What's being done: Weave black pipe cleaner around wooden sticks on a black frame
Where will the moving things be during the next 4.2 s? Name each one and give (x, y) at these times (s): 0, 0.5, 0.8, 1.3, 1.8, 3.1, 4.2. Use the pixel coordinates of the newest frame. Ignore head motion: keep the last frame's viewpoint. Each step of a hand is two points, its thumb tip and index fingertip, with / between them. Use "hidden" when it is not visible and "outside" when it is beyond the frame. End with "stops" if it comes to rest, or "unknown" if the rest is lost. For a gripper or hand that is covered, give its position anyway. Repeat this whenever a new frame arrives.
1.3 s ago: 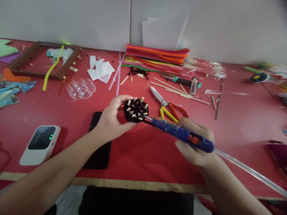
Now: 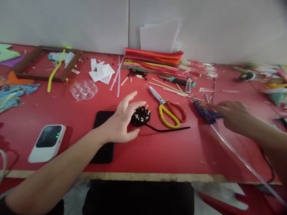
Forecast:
black pipe cleaner: (167, 130) (157, 128) (160, 125) (166, 123) (165, 124) (162, 128) (160, 129)
left hand: (138, 128)/(145, 104) (140, 123)/(141, 120) (140, 122)/(141, 120) (141, 125)/(144, 121) (141, 121)/(143, 120) (143, 125)/(144, 120) (142, 124)/(143, 121)
right hand: (213, 109)/(211, 108) (151, 128)/(151, 128) (153, 126)/(154, 126) (156, 121)/(152, 122) (154, 121)/(150, 121) (152, 124)/(148, 123) (152, 125)/(147, 125)

